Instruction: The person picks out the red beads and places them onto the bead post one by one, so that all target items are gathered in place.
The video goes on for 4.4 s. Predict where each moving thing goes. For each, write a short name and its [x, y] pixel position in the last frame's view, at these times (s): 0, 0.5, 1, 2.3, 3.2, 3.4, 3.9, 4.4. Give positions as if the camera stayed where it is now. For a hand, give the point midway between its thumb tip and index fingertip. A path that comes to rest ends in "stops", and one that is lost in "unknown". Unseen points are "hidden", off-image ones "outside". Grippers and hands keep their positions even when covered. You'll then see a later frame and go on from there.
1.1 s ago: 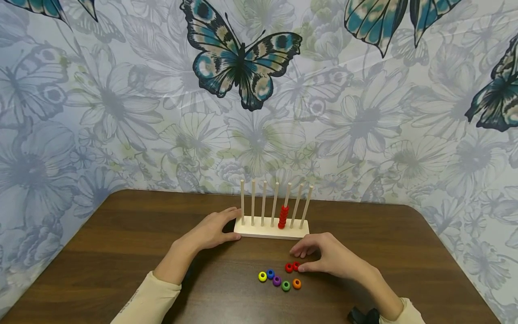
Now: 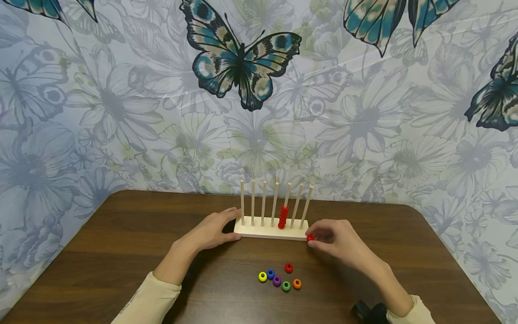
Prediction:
red bead: [310, 238] [320, 198] [295, 171] [285, 205] stops
right hand: [301, 240] [312, 201] [287, 173] [317, 193] [301, 228] [290, 241] [276, 268] [278, 263]

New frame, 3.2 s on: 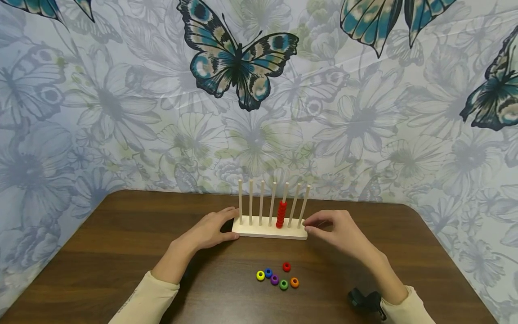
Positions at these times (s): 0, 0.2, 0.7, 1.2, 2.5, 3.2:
red bead: [287, 267] [287, 267] [286, 266] [287, 259] [299, 197] [288, 182]
right hand: [298, 227] [287, 240] [274, 267] [276, 262] [290, 200] [279, 185]

